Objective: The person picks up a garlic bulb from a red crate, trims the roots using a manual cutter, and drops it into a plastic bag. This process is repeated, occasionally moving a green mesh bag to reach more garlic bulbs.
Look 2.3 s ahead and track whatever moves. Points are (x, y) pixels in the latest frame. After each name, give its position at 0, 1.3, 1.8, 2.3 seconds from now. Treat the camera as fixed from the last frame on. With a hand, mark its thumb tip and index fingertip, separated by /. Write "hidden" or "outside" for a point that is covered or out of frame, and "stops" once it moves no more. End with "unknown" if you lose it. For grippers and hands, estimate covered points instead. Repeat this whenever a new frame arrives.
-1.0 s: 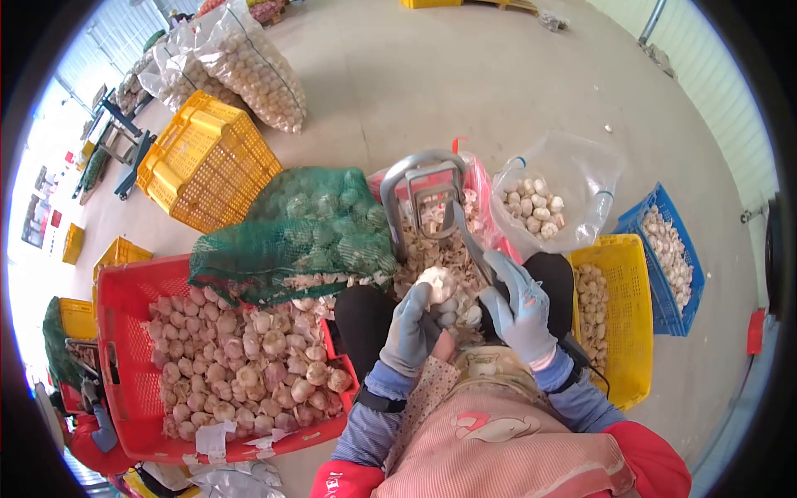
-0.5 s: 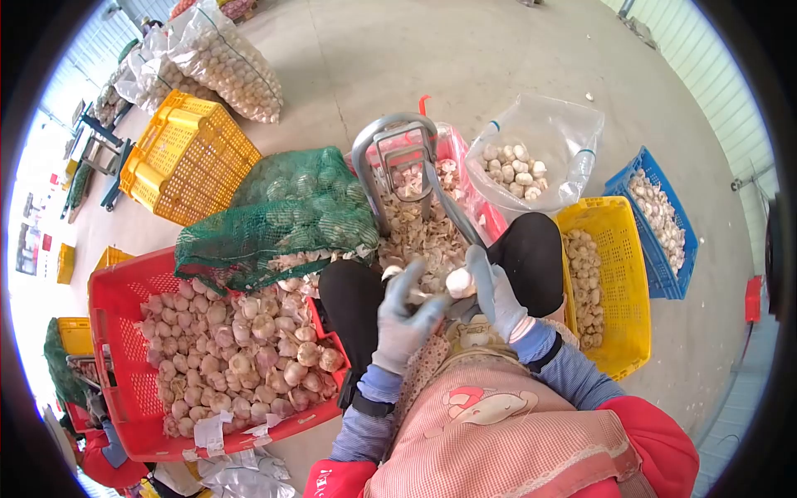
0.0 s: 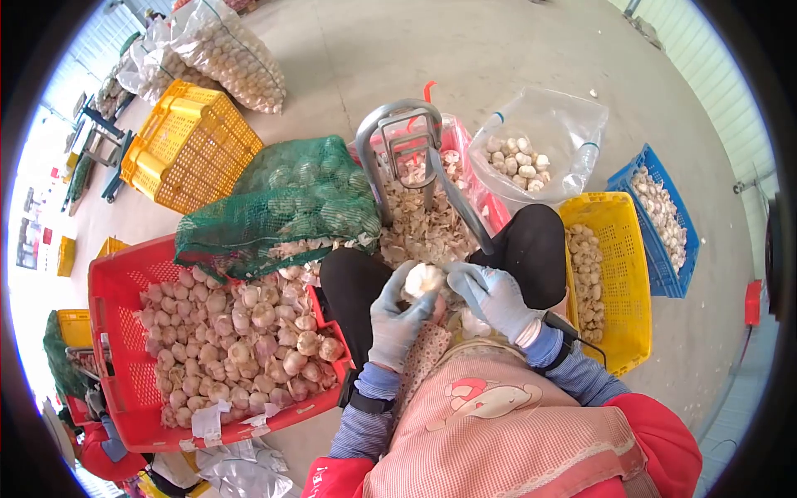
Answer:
white garlic bulb: (425, 280) (537, 141) hidden hidden
left hand: (433, 291)/(416, 266) (269, 279)/(260, 275) (298, 245)/(281, 233) (292, 273)/(310, 247)
right hand: (455, 278)/(454, 271) (553, 145)/(564, 131) (491, 217)/(485, 202) (464, 238)/(473, 219)

